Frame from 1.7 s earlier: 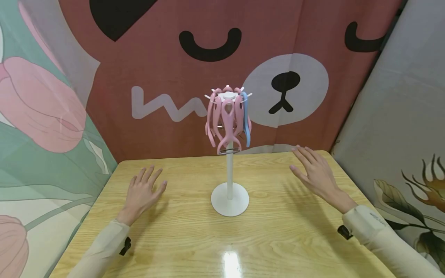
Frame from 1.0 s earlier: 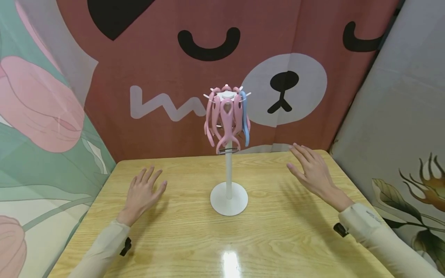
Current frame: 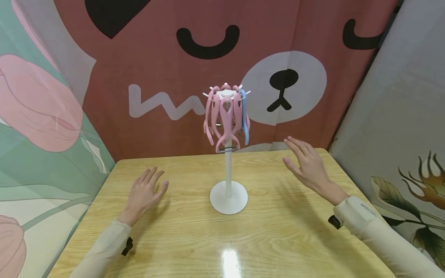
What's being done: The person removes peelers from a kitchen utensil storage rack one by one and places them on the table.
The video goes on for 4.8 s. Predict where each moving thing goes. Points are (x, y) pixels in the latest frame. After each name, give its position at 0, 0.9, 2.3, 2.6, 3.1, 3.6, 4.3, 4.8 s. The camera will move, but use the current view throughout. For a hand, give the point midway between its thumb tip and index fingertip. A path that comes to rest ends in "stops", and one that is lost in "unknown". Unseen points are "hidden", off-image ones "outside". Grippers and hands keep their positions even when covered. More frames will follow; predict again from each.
left hand: (166, 178) (172, 177) (178, 177) (180, 176) (182, 176) (184, 177) (193, 176) (196, 176)
right hand: (287, 150) (287, 145) (280, 139) (278, 138) (274, 135) (269, 133) (266, 126) (262, 121)

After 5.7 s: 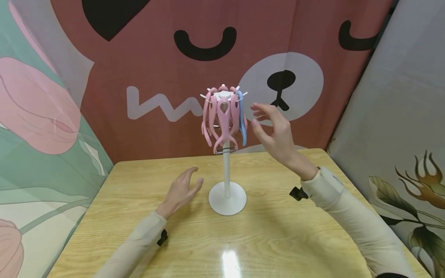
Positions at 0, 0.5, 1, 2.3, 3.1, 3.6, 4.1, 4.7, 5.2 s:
left hand: (202, 173) (206, 172) (210, 170) (220, 168) (225, 168) (230, 170) stops
right hand: (254, 114) (253, 109) (248, 108) (243, 112) (243, 112) (243, 111) (244, 112) stops

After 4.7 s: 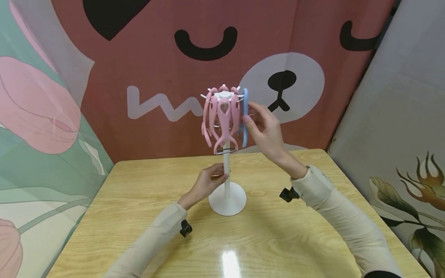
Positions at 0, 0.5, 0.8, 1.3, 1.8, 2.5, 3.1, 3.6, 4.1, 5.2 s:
blue peeler: (245, 117) (246, 117) (247, 117) (249, 117) (252, 120) (254, 123) (254, 127) (255, 129) (255, 132) (257, 142)
right hand: (246, 111) (247, 111) (249, 111) (250, 110) (254, 114) (257, 118) (258, 121) (259, 124) (258, 126) (260, 135)

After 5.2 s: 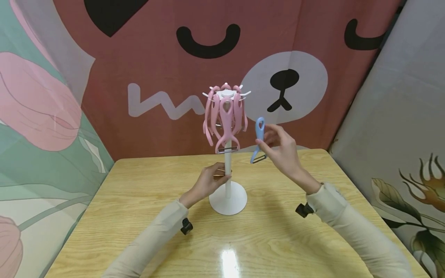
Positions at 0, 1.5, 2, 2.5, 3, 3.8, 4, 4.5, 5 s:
blue peeler: (259, 141) (255, 156) (255, 163) (256, 167) (257, 171) (258, 178) (258, 180) (258, 184) (258, 188)
right hand: (263, 135) (257, 149) (256, 155) (257, 159) (258, 164) (258, 171) (258, 173) (259, 177) (258, 181)

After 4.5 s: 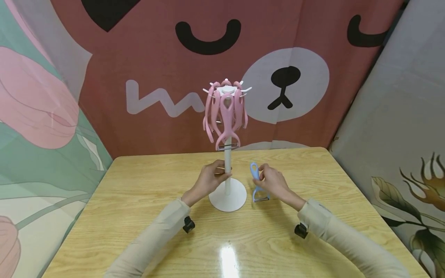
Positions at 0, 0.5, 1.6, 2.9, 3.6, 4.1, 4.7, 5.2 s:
blue peeler: (258, 182) (257, 187) (256, 190) (257, 192) stops
right hand: (259, 175) (258, 179) (257, 184) (259, 189) (258, 187) (258, 185) (258, 182) (259, 179)

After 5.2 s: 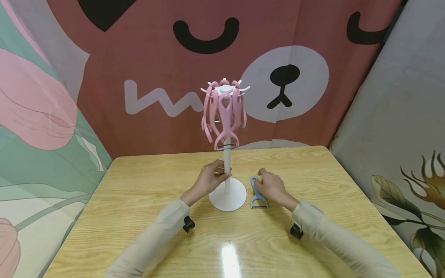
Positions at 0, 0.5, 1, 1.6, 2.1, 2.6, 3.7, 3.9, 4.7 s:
right hand: (259, 178) (255, 174) (255, 171) (256, 166) (256, 161) (256, 157) (255, 141) (256, 138) (257, 130)

